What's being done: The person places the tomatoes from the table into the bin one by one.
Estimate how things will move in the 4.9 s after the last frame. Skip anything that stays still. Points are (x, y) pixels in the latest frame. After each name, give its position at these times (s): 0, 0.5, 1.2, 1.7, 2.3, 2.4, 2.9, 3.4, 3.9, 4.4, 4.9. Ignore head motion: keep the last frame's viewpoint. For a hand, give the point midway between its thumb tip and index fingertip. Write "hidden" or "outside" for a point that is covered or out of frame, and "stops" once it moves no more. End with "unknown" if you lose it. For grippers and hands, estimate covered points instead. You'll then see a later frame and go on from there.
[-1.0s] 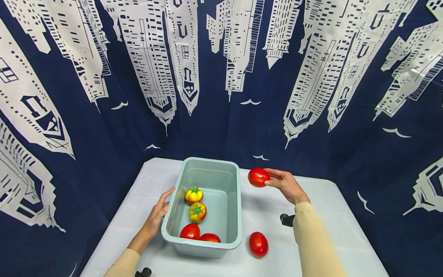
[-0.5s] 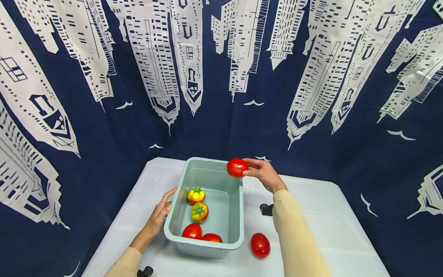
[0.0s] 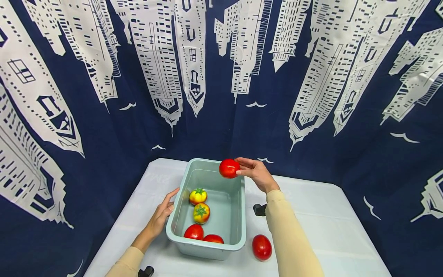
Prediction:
red tomato with yellow-green top: (229, 168) (220, 191) stops
red tomato: (262, 247) (262, 247) (262, 247) (262, 247) (263, 247) (263, 247) (262, 244) (271, 202) (270, 185) (249, 174) (228, 169)
right hand: (242, 166) (255, 172) (269, 211) (269, 228) (269, 239) (269, 240) (270, 237) (279, 199) (279, 181) (258, 170) (238, 165)

